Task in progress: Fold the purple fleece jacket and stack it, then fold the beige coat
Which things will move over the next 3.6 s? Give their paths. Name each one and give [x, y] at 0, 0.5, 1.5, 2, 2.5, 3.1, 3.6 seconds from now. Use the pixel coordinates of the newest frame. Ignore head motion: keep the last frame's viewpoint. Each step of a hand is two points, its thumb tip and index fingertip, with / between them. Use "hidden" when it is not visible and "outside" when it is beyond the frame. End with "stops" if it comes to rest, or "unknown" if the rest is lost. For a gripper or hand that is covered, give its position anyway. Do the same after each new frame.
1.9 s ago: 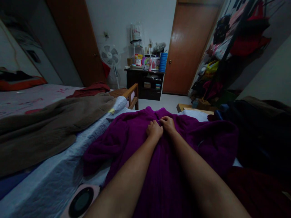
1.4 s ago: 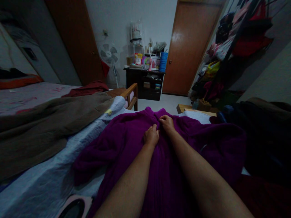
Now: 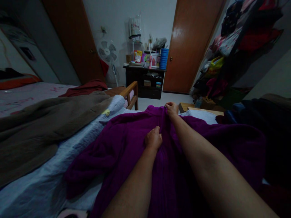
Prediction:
purple fleece jacket: [164, 163] [162, 164] [159, 160] stops
left hand: [160, 135]/[160, 132] [160, 131]/[157, 126] [137, 115]/[134, 113] [135, 112]/[136, 111] [134, 109]/[134, 108] [149, 118]/[144, 110] [150, 123]/[143, 116]
right hand: [165, 105]/[165, 105] [162, 119]/[162, 116] [179, 120]/[181, 118] [182, 118]/[182, 119] [183, 119]/[184, 115] [174, 117]/[174, 113] [170, 122]/[175, 117]

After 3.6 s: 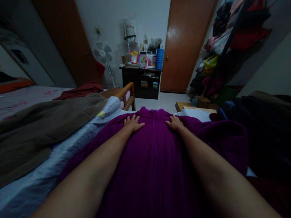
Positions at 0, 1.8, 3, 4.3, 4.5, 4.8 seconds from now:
purple fleece jacket: [156, 157] [155, 195] [154, 186] [150, 186] [151, 181] [154, 182]
left hand: [145, 123]/[139, 116] [80, 135]/[92, 126] [108, 159]/[106, 142] [129, 182]/[133, 167] [144, 189]/[142, 167] [143, 194]/[142, 169]
right hand: [166, 121]/[170, 117] [225, 151]/[211, 139] [205, 171]/[198, 161] [197, 142]/[209, 138] [199, 140]/[203, 133] [214, 132]/[209, 128]

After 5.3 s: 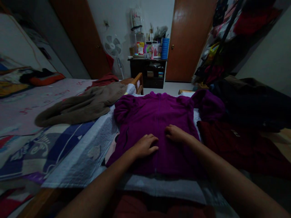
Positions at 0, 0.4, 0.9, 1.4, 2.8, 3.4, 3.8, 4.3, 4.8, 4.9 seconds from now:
left hand: [158, 148]/[159, 142] [149, 179]/[158, 152] [152, 154]/[156, 154] [156, 167]/[157, 163] [109, 157]/[117, 151] [108, 157]/[113, 148] [114, 146]/[111, 141] [115, 142]/[112, 139] [110, 144]/[110, 139] [110, 145]/[108, 141]
right hand: [167, 134]/[166, 133] [166, 168]/[165, 153] [171, 149]/[168, 150] [175, 178]/[169, 153] [201, 171]/[192, 165] [209, 178]/[208, 173] [216, 168]/[213, 167] [207, 167]/[202, 171] [217, 173]/[217, 169] [215, 174]/[215, 171]

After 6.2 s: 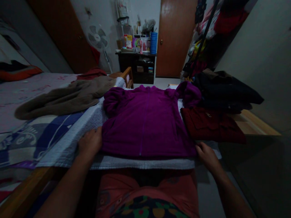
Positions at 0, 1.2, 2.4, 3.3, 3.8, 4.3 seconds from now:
left hand: [100, 134]/[102, 131] [145, 152]/[151, 143] [147, 139]/[150, 139] [119, 101]/[121, 97] [134, 111]/[129, 98] [130, 104]/[132, 92]
right hand: [196, 145]/[194, 147] [177, 134]/[176, 130] [165, 119]/[166, 118] [161, 107]/[166, 108] unknown

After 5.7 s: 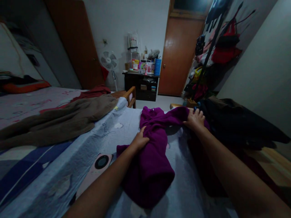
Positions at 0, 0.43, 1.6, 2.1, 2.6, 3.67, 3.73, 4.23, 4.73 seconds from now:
purple fleece jacket: [151, 148] [147, 146] [134, 144] [132, 139] [139, 142] [138, 156] [139, 156] [140, 154] [145, 151]
left hand: [148, 139]/[147, 126] [138, 140]/[140, 131] unknown
right hand: [182, 120]/[190, 109] [171, 112]/[170, 110] [146, 127]/[143, 128] unknown

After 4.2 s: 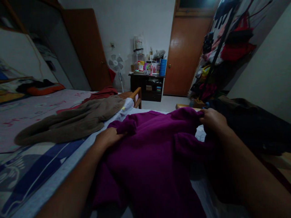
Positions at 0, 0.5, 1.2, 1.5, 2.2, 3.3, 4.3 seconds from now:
purple fleece jacket: [148, 154] [151, 151] [155, 148] [154, 147] [154, 142] stops
left hand: [127, 135]/[121, 136] [140, 120]/[139, 120] [140, 115]/[139, 116] [140, 120]/[139, 121] unknown
right hand: [200, 120]/[198, 116] [179, 119]/[179, 119] [173, 123]/[176, 122] [177, 120]/[177, 119] [175, 108]/[176, 107] [163, 115]/[166, 113] [170, 119]/[170, 118]

